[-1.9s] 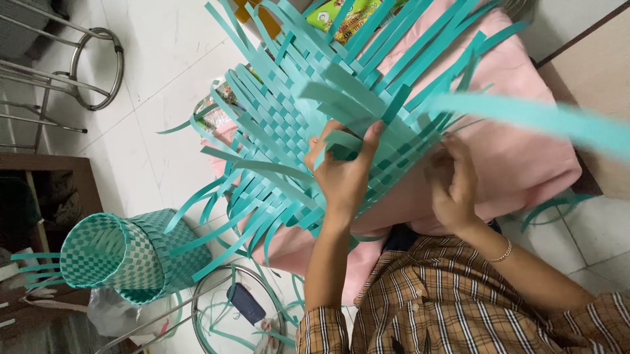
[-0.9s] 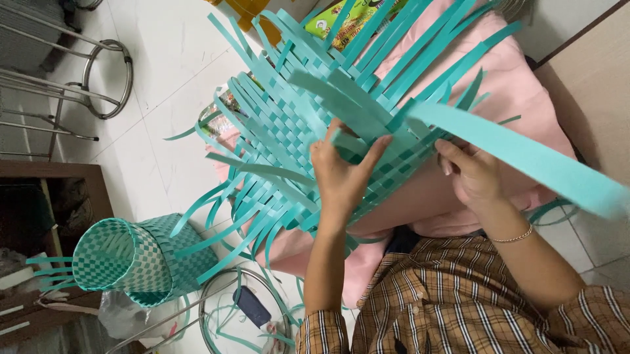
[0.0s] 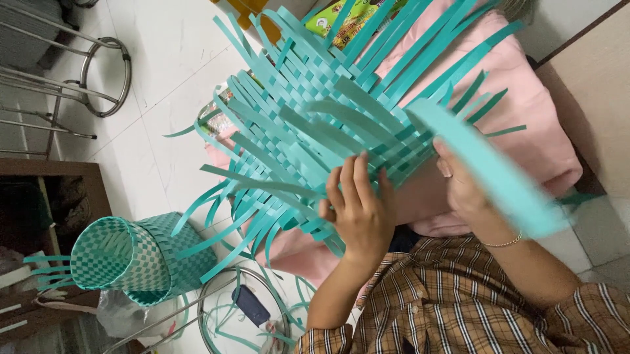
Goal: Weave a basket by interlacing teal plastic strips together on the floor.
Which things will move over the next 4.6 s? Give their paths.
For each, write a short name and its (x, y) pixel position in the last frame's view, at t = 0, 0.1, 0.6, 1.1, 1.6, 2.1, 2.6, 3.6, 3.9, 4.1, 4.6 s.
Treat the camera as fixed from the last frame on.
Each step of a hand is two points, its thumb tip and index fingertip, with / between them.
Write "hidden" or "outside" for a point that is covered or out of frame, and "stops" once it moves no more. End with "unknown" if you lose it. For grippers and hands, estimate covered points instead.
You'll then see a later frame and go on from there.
left hand: (378, 167)/(364, 156) (375, 171)/(364, 154) (385, 181)/(386, 188) (422, 138)/(434, 136) (436, 144)/(428, 126) (439, 140)/(431, 130) (447, 147)/(447, 136) (428, 136)/(431, 128) (419, 123)/(419, 118) (421, 123)/(421, 116) (423, 136)/(431, 120)
right hand: (439, 136)/(447, 159) (437, 135)/(444, 142) (437, 140)/(441, 149) (443, 137)/(439, 145) (448, 136)/(450, 141) (451, 138)/(449, 144) (452, 139)/(449, 144) (447, 135)/(449, 151) (446, 140)/(444, 142) (448, 139)/(449, 142) (440, 136)/(444, 154)

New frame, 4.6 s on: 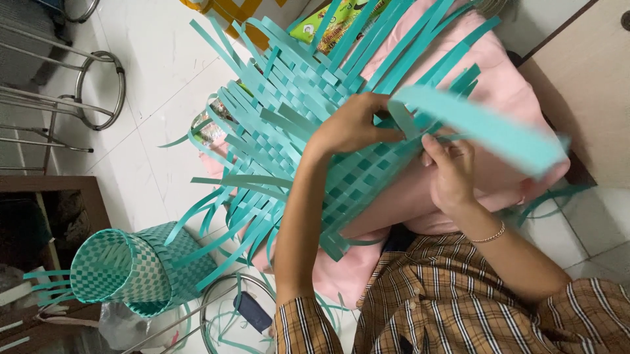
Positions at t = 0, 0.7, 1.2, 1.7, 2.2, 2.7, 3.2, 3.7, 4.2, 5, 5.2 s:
left hand: (406, 136)/(414, 121) (399, 145)/(413, 115) (404, 140)/(411, 112) (394, 141)/(401, 108) (386, 137)/(402, 117) (388, 139)/(405, 111) (365, 154)/(350, 147) (365, 154)/(359, 145) (371, 144)/(367, 136) (352, 115)/(370, 107) (316, 208)/(318, 198)
right hand: (425, 135)/(430, 153) (428, 137)/(427, 140) (428, 140)/(433, 127) (423, 150)/(450, 125) (404, 142)/(417, 131) (403, 137)/(421, 143) (405, 139)/(421, 145) (403, 138)/(422, 146) (409, 132)/(424, 146) (420, 131)/(427, 153) (417, 130)/(434, 160)

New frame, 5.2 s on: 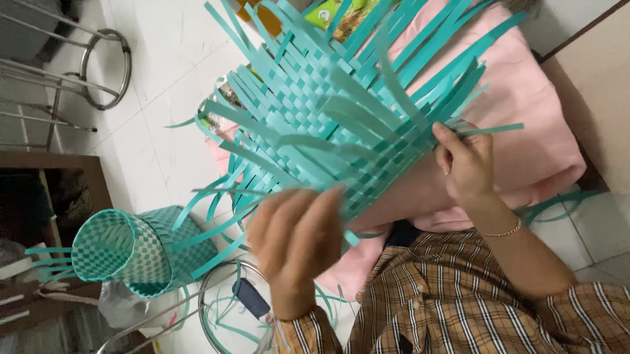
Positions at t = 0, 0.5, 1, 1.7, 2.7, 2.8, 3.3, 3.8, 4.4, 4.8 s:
left hand: (337, 199)/(338, 189) (320, 203)/(293, 198) (312, 200)/(289, 201) (349, 200)/(309, 201) (349, 187)/(325, 176) (352, 186)/(327, 180) (354, 182)/(323, 184) (362, 175)/(352, 153) (360, 174)/(354, 156) (386, 166)/(387, 168)
right hand: (436, 125)/(451, 158) (434, 122)/(449, 154) (433, 122)/(443, 151) (437, 124)/(444, 145) (436, 123)/(440, 137) (436, 125)/(440, 139) (438, 124)/(440, 129) (436, 124)/(439, 125) (434, 127)/(439, 133) (433, 129)/(432, 139)

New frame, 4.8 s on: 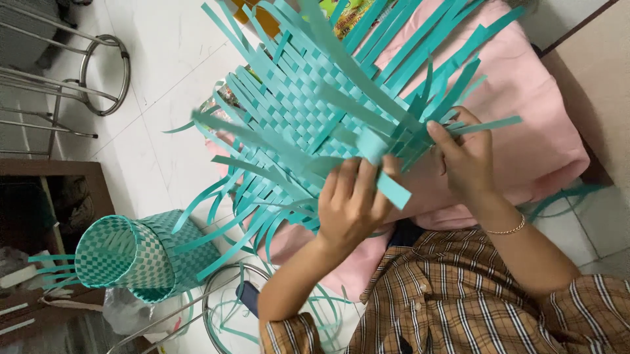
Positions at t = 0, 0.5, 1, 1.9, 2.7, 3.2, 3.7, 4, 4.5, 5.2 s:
left hand: (385, 163)/(386, 166) (388, 113)/(390, 103) (418, 141)/(406, 118) (411, 139)/(409, 115) (416, 131)/(391, 106) (420, 129)/(393, 106) (417, 128)/(387, 107) (412, 124)/(382, 105) (403, 116)/(397, 109) (405, 113)/(402, 111)
right hand: (432, 125)/(431, 135) (437, 126)/(433, 130) (436, 124)/(439, 128) (430, 127)/(441, 137) (460, 99)/(433, 92) (465, 100)/(430, 81) (453, 83)/(431, 80) (451, 82)/(441, 87) (416, 152)/(419, 142) (425, 114)/(416, 120)

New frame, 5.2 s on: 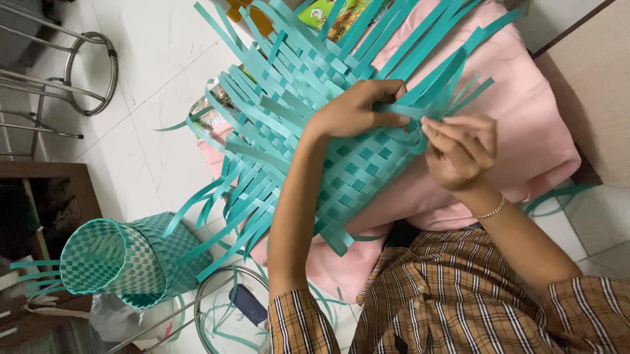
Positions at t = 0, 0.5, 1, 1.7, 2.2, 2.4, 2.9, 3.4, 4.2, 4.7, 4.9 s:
partly woven teal basket: (323, 122) (323, 123) (324, 123) (323, 122) (317, 123) (312, 123) (306, 122) stops
left hand: (405, 117)/(403, 114) (405, 114)/(402, 112) (405, 117)/(384, 107) (385, 108)/(381, 104) (354, 105)/(347, 98) (340, 108)/(333, 102) (329, 109)/(325, 99) (318, 105)/(312, 99) (345, 103)/(337, 91) (349, 106)/(338, 94) (352, 108)/(342, 94)
right hand: (426, 118)/(418, 124) (429, 115)/(429, 114) (461, 111)/(464, 103) (434, 120)/(438, 97) (409, 126)/(414, 104) (405, 131)/(403, 110) (426, 116)/(429, 90) (411, 129)/(409, 95) (399, 122)/(410, 98) (388, 119)/(390, 107) (386, 119)/(389, 113)

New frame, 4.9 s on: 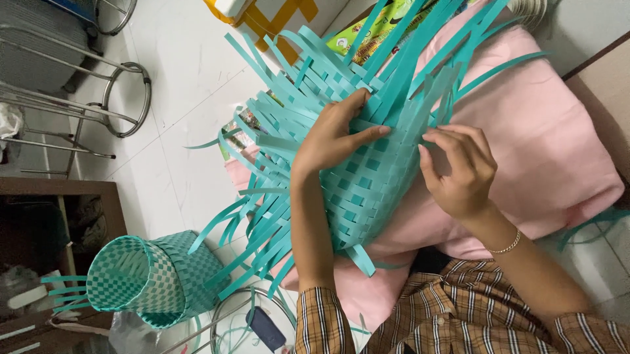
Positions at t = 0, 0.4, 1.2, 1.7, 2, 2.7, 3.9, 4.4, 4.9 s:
left hand: (386, 130)/(375, 117) (393, 131)/(381, 117) (396, 133)/(384, 119) (394, 135)/(382, 119) (392, 133)/(381, 118) (392, 142)/(382, 127) (387, 138)/(382, 126) (370, 128)/(377, 128) (374, 127)/(362, 131)
right hand: (421, 141)/(424, 135) (419, 155)/(423, 142) (450, 139)/(457, 120) (443, 139)/(448, 127) (455, 151)/(446, 140) (439, 158)/(438, 131) (440, 151)/(449, 125) (443, 144)/(437, 138) (418, 168)/(419, 152)

